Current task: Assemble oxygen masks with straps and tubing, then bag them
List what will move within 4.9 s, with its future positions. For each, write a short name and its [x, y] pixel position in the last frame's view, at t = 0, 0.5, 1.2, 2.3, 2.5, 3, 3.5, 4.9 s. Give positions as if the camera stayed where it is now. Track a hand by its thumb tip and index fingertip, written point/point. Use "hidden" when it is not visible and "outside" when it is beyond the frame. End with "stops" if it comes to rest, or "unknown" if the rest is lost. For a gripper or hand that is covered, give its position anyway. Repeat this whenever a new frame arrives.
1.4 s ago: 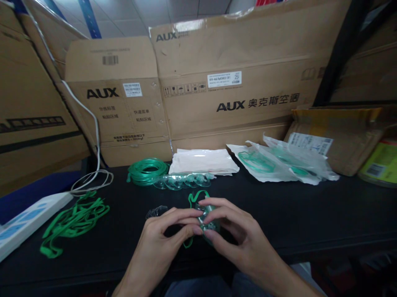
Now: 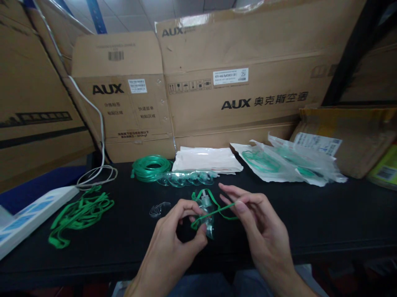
clear oxygen mask: [207, 214] [203, 215] [236, 197] [232, 203] [228, 204] [228, 208] [223, 211] [224, 207]
green elastic strap: [214, 211] [197, 213] [196, 205] [207, 209] [198, 208] [206, 207] [197, 216] [197, 215]
left hand: [199, 224]/[201, 216] [196, 208]/[196, 209] [182, 207]/[181, 193] [214, 221]/[211, 222] [207, 212]/[205, 220] [200, 210]/[206, 219] [208, 218]/[212, 208] [207, 216]/[209, 223]
right hand: [235, 203]/[233, 209] [215, 233]/[197, 205] [234, 193]/[230, 190] [230, 196]/[226, 199] [225, 199]/[223, 201] [224, 202]/[222, 205] [220, 210]/[217, 205] [222, 211]/[216, 206]

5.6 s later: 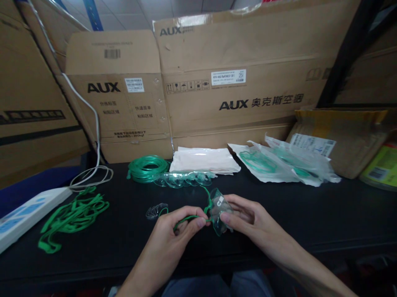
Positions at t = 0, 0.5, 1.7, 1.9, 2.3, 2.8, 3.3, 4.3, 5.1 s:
clear oxygen mask: [219, 211] [219, 213] [217, 212] [213, 214] [212, 217] [211, 223] [206, 223] [208, 237] [236, 193]
green elastic strap: [192, 217] [192, 218] [193, 223] [192, 224] [192, 227] [195, 228] [196, 223] [190, 238] [201, 208]
left hand: [205, 218]/[207, 227] [204, 218]/[205, 228] [211, 226]/[206, 217] [211, 229]/[209, 220] [213, 233]/[210, 219] [207, 231]/[210, 218] [200, 229]/[203, 219] [199, 214]/[200, 222] [172, 205]/[172, 197]
right hand: [219, 219]/[212, 209] [217, 222]/[213, 211] [211, 221]/[211, 215] [217, 219]/[217, 206] [215, 223]/[210, 222] [218, 220]/[211, 229] [238, 211]/[231, 215] [217, 244]/[197, 224] [241, 186]/[229, 189]

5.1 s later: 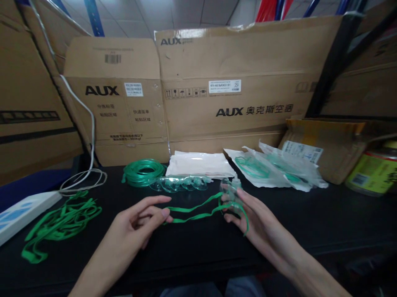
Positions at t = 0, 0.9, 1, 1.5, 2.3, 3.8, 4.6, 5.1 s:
clear oxygen mask: [231, 198] [202, 192] [203, 192] [203, 189] [201, 189] [208, 181] [259, 199] [237, 220]
green elastic strap: [197, 213] [202, 211] [203, 212] [208, 212] [206, 213] [207, 203] [267, 222] [246, 249]
coiled green oxygen tube: [143, 169] [148, 172] [147, 171] [150, 169] [145, 166] [119, 135] [206, 218] [201, 218]
left hand: [168, 210]/[168, 201] [160, 164]/[156, 167] [161, 167]/[156, 170] [155, 171]/[155, 171] [152, 151]/[146, 163] [103, 118]/[108, 129] [190, 199]/[187, 194] [206, 227]/[207, 229]
right hand: [236, 191]/[225, 193] [195, 197]/[191, 194] [196, 200]/[192, 197] [199, 203]/[195, 200] [197, 200]/[196, 201] [202, 186]/[199, 189] [256, 201]/[244, 207] [227, 229]/[222, 230]

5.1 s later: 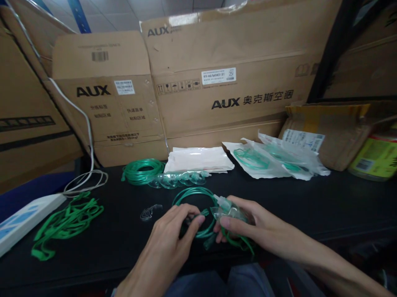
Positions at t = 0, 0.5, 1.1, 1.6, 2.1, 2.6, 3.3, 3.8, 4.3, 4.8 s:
clear oxygen mask: [231, 213] [225, 193] [219, 213] [220, 212] [221, 210] [219, 206] [231, 202] [229, 216] [231, 210] [231, 171]
green elastic strap: [239, 241] [235, 225] [235, 240] [238, 241] [239, 241] [238, 232] [246, 220] [233, 189] [228, 185] [246, 176]
coiled green oxygen tube: [197, 213] [204, 214] [203, 218] [205, 221] [208, 222] [206, 225] [201, 221] [189, 216] [190, 210] [206, 191]
left hand: [202, 221]/[203, 223] [203, 240]/[213, 239] [195, 215]/[198, 211] [198, 212]/[203, 210] [199, 207]/[206, 208] [201, 195]/[202, 204] [207, 264]/[212, 245] [201, 237]/[201, 236] [202, 231]/[204, 236] [217, 206]/[219, 210]
right hand: [220, 223]/[217, 223] [219, 201]/[215, 196] [211, 213]/[208, 215] [208, 208]/[210, 216] [209, 208]/[211, 214] [210, 198]/[207, 204] [223, 199]/[219, 199] [226, 228]/[216, 203] [223, 225]/[218, 200] [238, 177]/[223, 171]

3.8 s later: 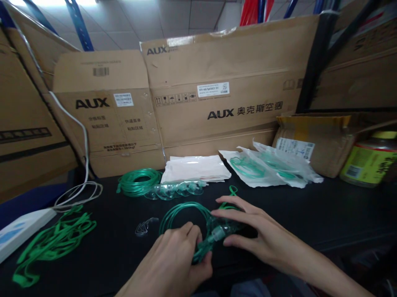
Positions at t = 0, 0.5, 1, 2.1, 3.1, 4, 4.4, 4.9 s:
clear oxygen mask: [227, 229] [229, 222] [228, 181] [222, 168] [252, 152] [248, 149] [252, 148] [256, 150]
green elastic strap: [230, 200] [225, 195] [242, 187] [244, 204] [266, 184] [266, 187] [274, 187] [273, 189]
coiled green oxygen tube: [187, 229] [187, 223] [203, 202] [214, 212] [238, 184] [239, 188] [244, 185] [240, 183]
white and clear packaging pouch: [195, 168] [195, 168] [195, 168] [195, 168] [195, 168] [188, 160] [184, 156] [184, 163]
left hand: [199, 252]/[199, 251] [200, 246]/[202, 251] [215, 218]/[217, 223] [207, 186]/[207, 183] [233, 173]/[223, 168] unknown
right hand: [225, 242]/[213, 214] [221, 238]/[215, 211] [234, 188]/[220, 181] [218, 165]/[215, 181] [248, 141]/[248, 158] [245, 143]/[248, 161] [249, 143]/[248, 156] [250, 141]/[252, 157]

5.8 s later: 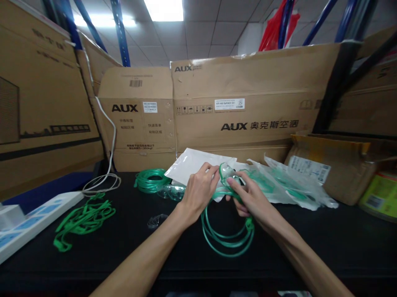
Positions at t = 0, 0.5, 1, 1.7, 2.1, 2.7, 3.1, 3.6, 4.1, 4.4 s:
clear oxygen mask: [230, 177] [229, 180] [219, 166] [219, 163] hidden hidden hidden hidden hidden hidden
green elastic strap: [249, 224] [243, 215] [231, 202] [227, 188] hidden hidden hidden hidden hidden hidden
coiled green oxygen tube: [228, 227] [230, 228] [221, 211] [219, 207] [229, 204] [230, 194] [232, 195] [244, 183] [241, 183] [237, 183]
white and clear packaging pouch: [200, 168] [207, 163] [215, 144] [222, 151] [222, 162] [226, 166] [239, 172] [230, 175] [228, 182] [228, 183]
left hand: [218, 173]/[220, 169] [223, 181]/[227, 176] [222, 180]/[226, 178] [224, 177]/[225, 177] [231, 176]/[231, 178] [231, 175]/[230, 177] [230, 170]/[229, 171] [240, 179]/[239, 179] [236, 179]/[236, 178] [224, 180]/[226, 176]
right hand: [228, 179]/[229, 177] [224, 179]/[226, 179] [226, 177]/[228, 179] [227, 179]/[230, 175] [236, 178]/[236, 175] [234, 172]/[234, 173] [239, 198]/[241, 199] [241, 186]/[242, 184] [245, 184]/[245, 185] [242, 187]/[242, 185]

